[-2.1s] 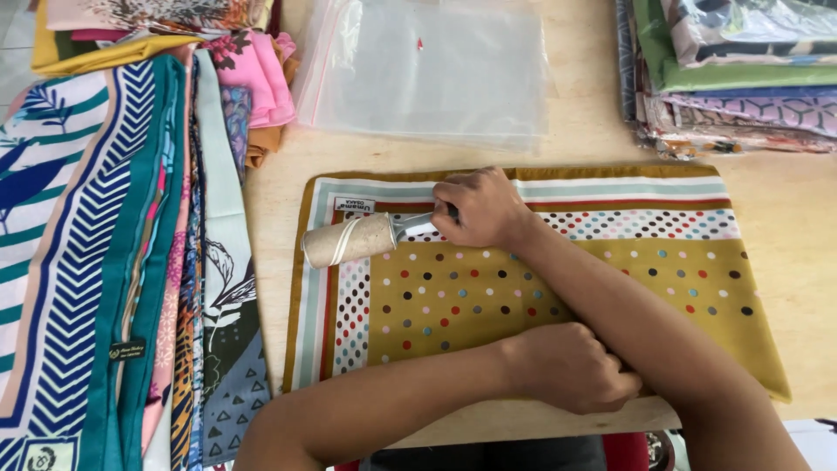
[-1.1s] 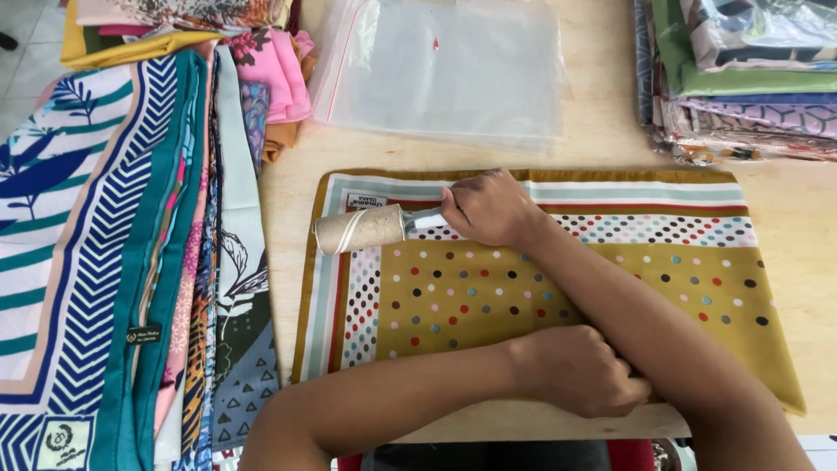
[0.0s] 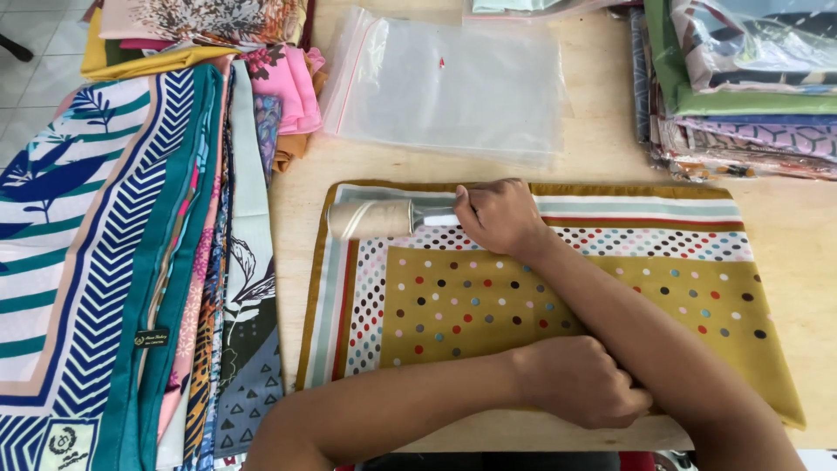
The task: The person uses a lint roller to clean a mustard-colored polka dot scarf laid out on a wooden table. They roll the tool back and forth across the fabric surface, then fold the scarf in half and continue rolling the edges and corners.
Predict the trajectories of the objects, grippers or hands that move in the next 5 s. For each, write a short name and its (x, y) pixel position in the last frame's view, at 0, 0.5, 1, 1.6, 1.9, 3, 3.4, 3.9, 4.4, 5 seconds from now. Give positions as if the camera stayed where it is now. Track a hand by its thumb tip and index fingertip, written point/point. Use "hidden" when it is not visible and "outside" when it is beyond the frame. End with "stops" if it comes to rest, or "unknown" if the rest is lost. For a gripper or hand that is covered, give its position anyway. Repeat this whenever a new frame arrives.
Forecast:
lint roller with grey-white handle: (394, 217) (400, 204) (396, 227) (395, 241) (397, 237) (398, 225) (398, 221) (400, 206) (404, 257) (398, 206)

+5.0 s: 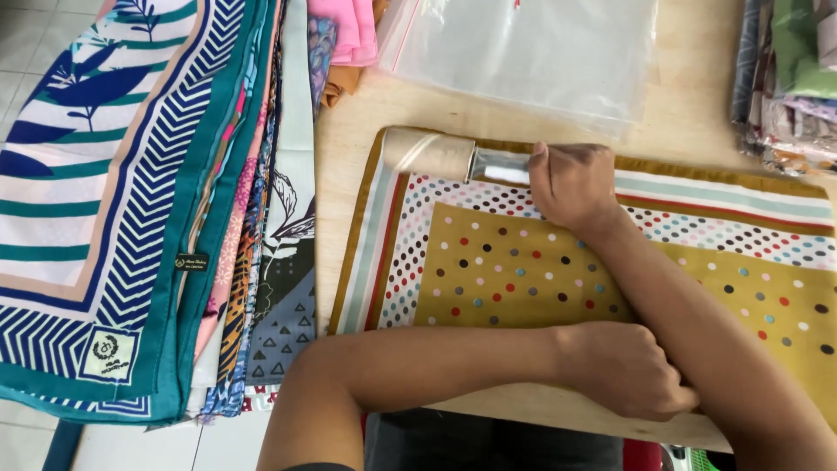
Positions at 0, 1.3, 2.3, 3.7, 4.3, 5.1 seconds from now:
lint roller with grey-white handle: (455, 158) (455, 224) (468, 125) (461, 231) (439, 274) (445, 276)
left hand: (679, 393)/(656, 393) (677, 391)/(655, 394) (673, 386)/(655, 393) (414, 153)/(385, 158) (423, 151)/(393, 150) (424, 155)/(394, 154)
right hand: (540, 148)/(552, 193) (532, 155)/(541, 193) (547, 130)/(551, 176) (505, 268)/(521, 237) (492, 303)/(493, 278) (501, 303)/(498, 274)

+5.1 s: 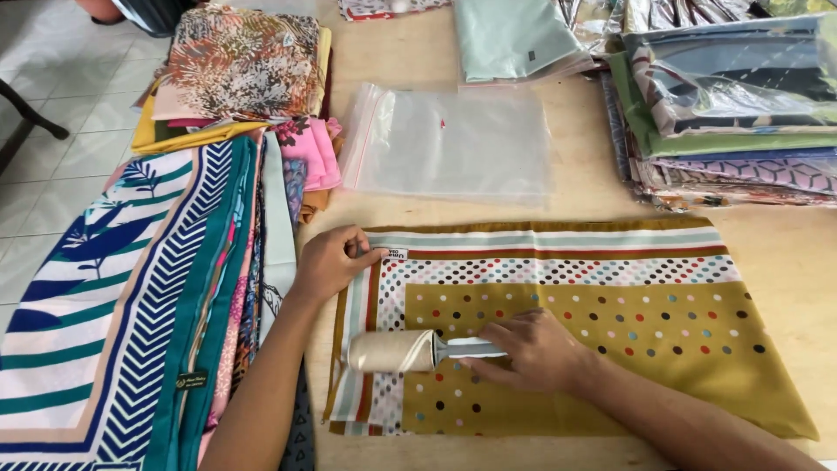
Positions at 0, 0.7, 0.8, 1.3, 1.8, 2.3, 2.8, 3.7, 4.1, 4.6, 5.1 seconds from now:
lint roller with grey-white handle: (417, 351) (420, 427) (417, 368) (422, 354) (425, 339) (425, 386) (437, 428) (432, 360) (428, 367) (545, 210) (527, 233)
left hand: (386, 253)/(361, 256) (384, 251)/(355, 260) (383, 252)/(356, 259) (382, 252)/(357, 260) (381, 250)/(358, 259) (383, 248)/(357, 259) (385, 252)/(359, 260) (386, 248)/(361, 255) (386, 247)/(360, 256) (418, 266)/(404, 278) (635, 448)/(610, 435)
right hand: (467, 365)/(462, 340) (468, 409)/(476, 388) (467, 380)/(475, 361) (471, 372)/(490, 354) (475, 361)/(492, 347) (474, 385)/(490, 369) (483, 408)/(494, 379) (482, 380)/(499, 363) (479, 380)/(501, 363) (596, 214)/(607, 258) (591, 225)/(606, 265)

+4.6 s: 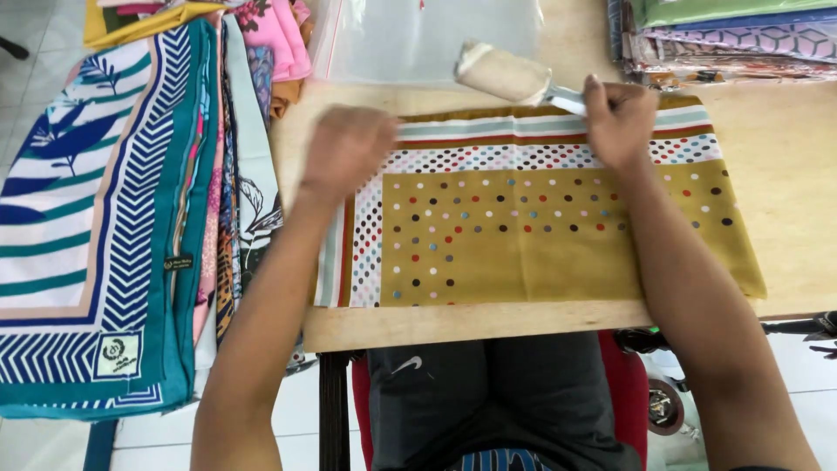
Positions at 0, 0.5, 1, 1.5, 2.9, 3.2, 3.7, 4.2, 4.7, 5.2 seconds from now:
lint roller with grey-white handle: (528, 82) (511, 115) (547, 159) (536, 155) (543, 171) (529, 150) (520, 156) (596, 120) (544, 245) (574, 284)
left hand: (395, 144)/(381, 155) (597, 299)/(577, 293) (597, 292)/(575, 289) (602, 297)/(576, 294) (597, 288)/(574, 295) (595, 287)/(573, 292) (596, 289)/(573, 293) (474, 65)/(483, 100) (506, 126)/(490, 148) (519, 157)/(503, 152)
right hand: (581, 83)/(589, 131) (577, 99)/(589, 141) (599, 102)/(623, 136) (597, 109)/(613, 145) (601, 110)/(611, 147) (597, 110)/(611, 150) (588, 113)/(602, 151) (657, 101)/(655, 132) (599, 188)/(609, 214) (621, 207)/(637, 237)

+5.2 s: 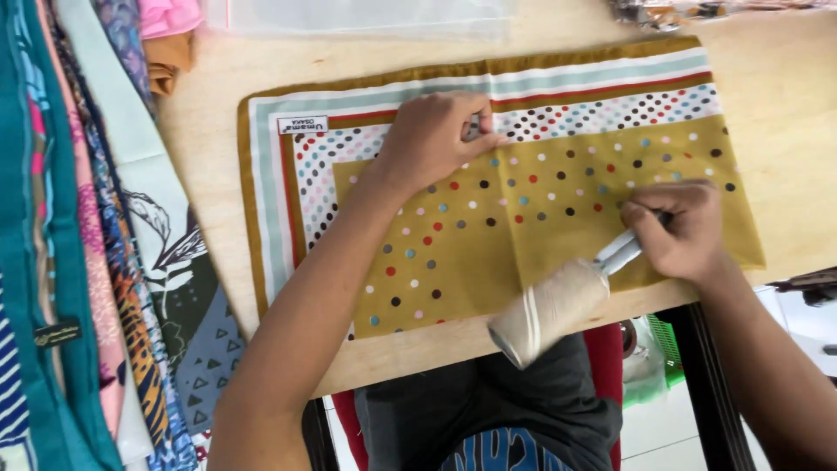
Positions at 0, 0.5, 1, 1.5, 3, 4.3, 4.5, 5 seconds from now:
lint roller with grey-white handle: (577, 290) (569, 242) (591, 297) (728, 116) (725, 104) (768, 79) (743, 90) (778, 74)
left hand: (502, 137)/(481, 132) (505, 143)/(484, 133) (505, 139)/(485, 135) (585, 188)/(538, 202) (612, 268)/(562, 266) (595, 272)/(557, 261) stops
right hand: (630, 199)/(647, 233) (654, 211)/(666, 242) (651, 220)/(671, 250) (809, 143)/(771, 194) outside/(788, 177) outside/(806, 177) outside/(795, 177) outside/(809, 171)

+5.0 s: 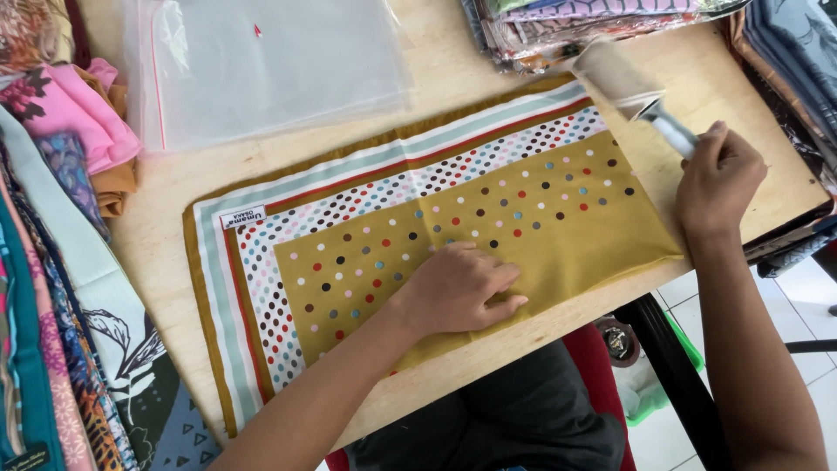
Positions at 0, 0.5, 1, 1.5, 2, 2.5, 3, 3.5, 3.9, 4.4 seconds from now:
lint roller with grey-white handle: (638, 96) (611, 136) (587, 172) (610, 189) (634, 270) (624, 210) (604, 50) (425, 13) (427, 26) (427, 26)
left hand: (522, 300)/(490, 297) (524, 303)/(490, 302) (525, 302)/(492, 300) (489, 227)/(481, 241) (445, 213)/(436, 219) (441, 214)/(431, 220) (437, 215)/(428, 222) (436, 210)/(426, 216) (284, 185)/(255, 151) (252, 224)/(225, 196)
right hand: (721, 123)/(692, 169) (690, 131)/(676, 173) (674, 148)/(667, 183) (677, 157)/(673, 192) (673, 196)/(681, 225) (680, 177)/(686, 208) (640, 105)/(634, 126) (451, 65)/(431, 54) (521, 73)/(524, 67) (567, 106)/(571, 94)

